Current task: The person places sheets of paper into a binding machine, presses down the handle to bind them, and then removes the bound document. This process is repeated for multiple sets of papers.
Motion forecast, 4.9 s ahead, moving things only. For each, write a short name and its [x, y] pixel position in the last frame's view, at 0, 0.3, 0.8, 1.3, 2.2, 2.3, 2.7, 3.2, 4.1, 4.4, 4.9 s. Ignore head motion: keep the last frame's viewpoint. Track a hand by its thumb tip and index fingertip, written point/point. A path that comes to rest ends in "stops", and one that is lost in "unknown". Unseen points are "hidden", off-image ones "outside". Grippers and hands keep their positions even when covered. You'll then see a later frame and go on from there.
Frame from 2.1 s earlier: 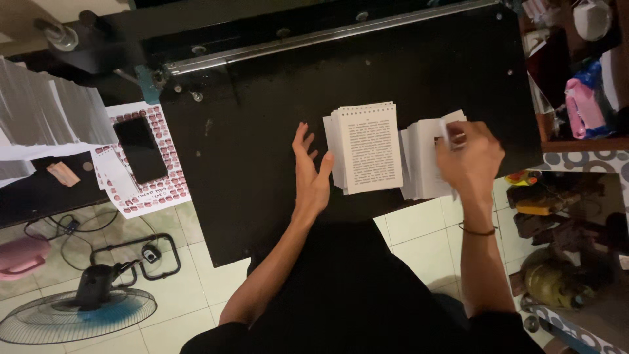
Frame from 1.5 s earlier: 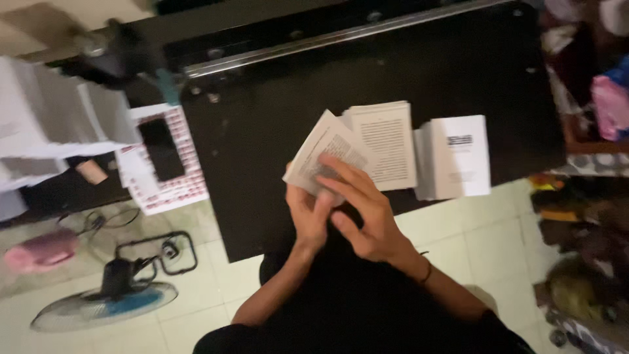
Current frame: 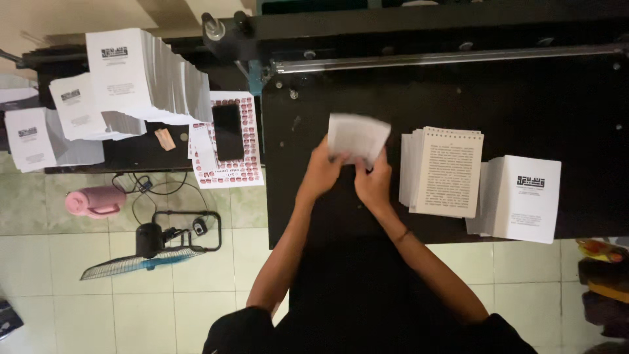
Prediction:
sheaf of text pages with blank back: [357, 139] [353, 108] [351, 92] [352, 88] [351, 86] [352, 87] [352, 89] [352, 83] [368, 145] [403, 158] [438, 173]
left hand: [347, 151]/[345, 130] [344, 119]/[340, 121] [343, 124]/[341, 108] [341, 119]/[343, 116] [339, 121]/[344, 118] [339, 120]/[343, 118] [339, 120]/[342, 117] [337, 113]/[337, 112] [360, 142]/[350, 135] [387, 163]/[377, 136] [422, 200]/[432, 114]
right hand: [360, 155]/[365, 145] [364, 130]/[382, 114] [360, 111]/[378, 97] [362, 106]/[379, 91] [360, 120]/[379, 93] [359, 120]/[380, 93] [360, 116]/[381, 105] [364, 109]/[388, 107] [385, 170]/[392, 155] [413, 197]/[416, 172] [424, 212]/[413, 194]

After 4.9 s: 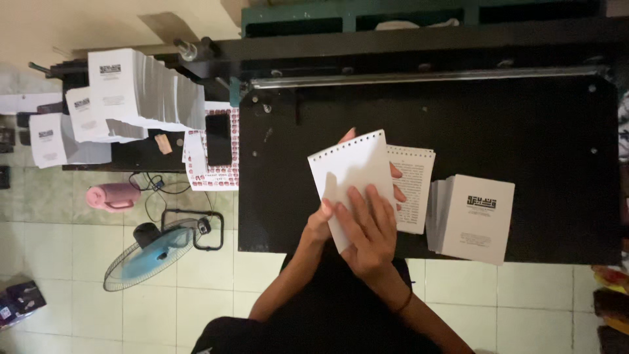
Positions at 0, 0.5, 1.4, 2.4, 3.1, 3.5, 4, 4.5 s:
sheaf of text pages with blank back: [354, 187] [434, 197] [398, 183] stops
left hand: [321, 211]/[355, 132] [353, 190]/[359, 144] [379, 176]/[366, 141] [380, 183]/[364, 147] [364, 183]/[354, 164] [364, 183]/[354, 165] [360, 183]/[349, 166] [356, 182]/[346, 166]
right hand: [342, 223]/[333, 205] [413, 233]/[412, 203] [423, 185]/[444, 164] [419, 193]/[450, 169] [446, 210]/[517, 186] [454, 212]/[473, 205] [454, 210]/[468, 205] [466, 214]/[471, 205]

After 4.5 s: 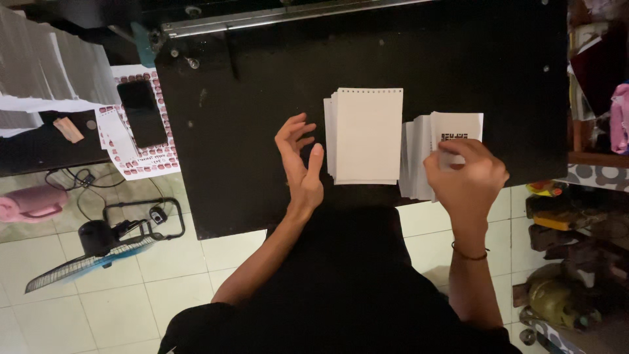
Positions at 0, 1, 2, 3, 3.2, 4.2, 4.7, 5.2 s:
sheaf of pages with logo title page: [456, 152] [457, 154] [456, 153] [265, 179] [274, 174] [270, 122] [261, 71] [256, 47]
left hand: [319, 142]/[304, 124] [300, 146]/[287, 130] [286, 139]/[270, 124] [264, 177]/[258, 176] [268, 170]/[262, 169] [271, 137]/[261, 124] [259, 101]/[229, 79] [246, 91]/[248, 89]
right hand: [438, 157]/[443, 147] [431, 156]/[451, 138] [451, 152]/[488, 145] [265, 174]/[276, 175] [272, 169]/[284, 168] [286, 143]/[290, 128] [279, 87]/[289, 62] [276, 62]/[284, 40]

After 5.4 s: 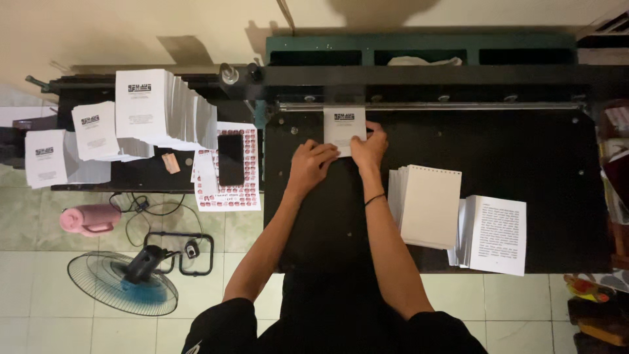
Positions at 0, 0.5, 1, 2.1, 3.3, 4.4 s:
sheaf of pages with logo title page: [345, 128] [343, 127] [343, 128] [343, 128] [344, 129] [343, 189]
left hand: [334, 157]/[336, 156] [334, 155]/[336, 154] [334, 156]/[333, 155] [335, 156]/[334, 156] [336, 157]/[335, 158] [341, 186]/[334, 178]
right hand: [354, 138]/[363, 124] [355, 152]/[366, 133] [354, 152]/[366, 131] [354, 152]/[366, 131] [353, 152]/[366, 131] [352, 210]/[358, 211]

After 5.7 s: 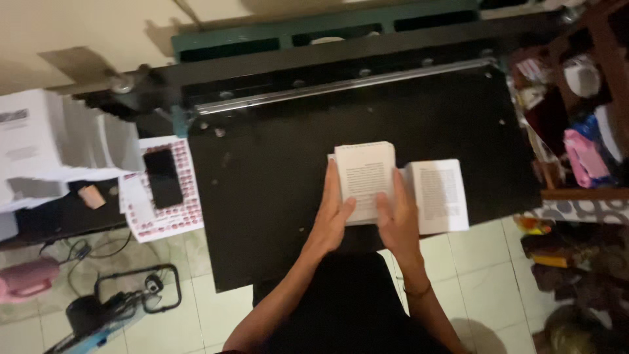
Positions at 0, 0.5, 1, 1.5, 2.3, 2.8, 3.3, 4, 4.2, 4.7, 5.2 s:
sheaf of printed text pages: [438, 196] [438, 196] [444, 187] [443, 185] [441, 187] [442, 185] [349, 213] [289, 218] [289, 208] [285, 165] [275, 132]
left hand: [350, 195]/[330, 161] [333, 180]/[307, 156] [328, 181]/[303, 158] [323, 182]/[299, 159] [328, 186]/[307, 163] [327, 187]/[306, 163] [360, 247]/[350, 199] [287, 212]/[284, 212] [286, 208]/[282, 208] [285, 175]/[273, 161] [275, 156]/[248, 138]
right hand: [381, 194]/[400, 167] [416, 191]/[429, 185] [427, 190]/[433, 186] [426, 189]/[431, 183] [419, 193]/[438, 185] [431, 193]/[440, 187] [346, 255]/[356, 232] [290, 209]/[291, 208] [292, 207]/[293, 205] [293, 176]/[300, 162] [288, 142]/[298, 125]

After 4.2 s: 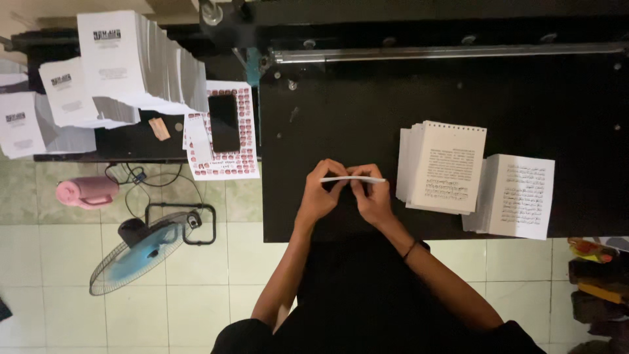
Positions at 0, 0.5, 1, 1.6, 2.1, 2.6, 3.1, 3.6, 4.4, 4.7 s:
sheaf of printed text pages: [353, 179] [355, 133] [350, 96] [349, 79] [348, 79] [348, 80] [349, 81] [350, 80] [363, 122] [386, 139]
left hand: [347, 178]/[345, 177] [352, 144]/[341, 127] [344, 121]/[320, 98] [341, 113]/[343, 107] [340, 112]/[341, 109] [343, 114]/[344, 107] [343, 112]/[344, 108] [345, 113]/[345, 106] [288, 92]/[294, 89] [296, 90]/[302, 90]
right hand: [352, 178]/[353, 176] [358, 146]/[368, 132] [359, 109]/[373, 92] [358, 92]/[370, 74] [365, 105]/[375, 89] [365, 104]/[375, 89] [365, 103]/[376, 89] [366, 103]/[376, 90] [371, 152]/[385, 139] [396, 179]/[412, 166]

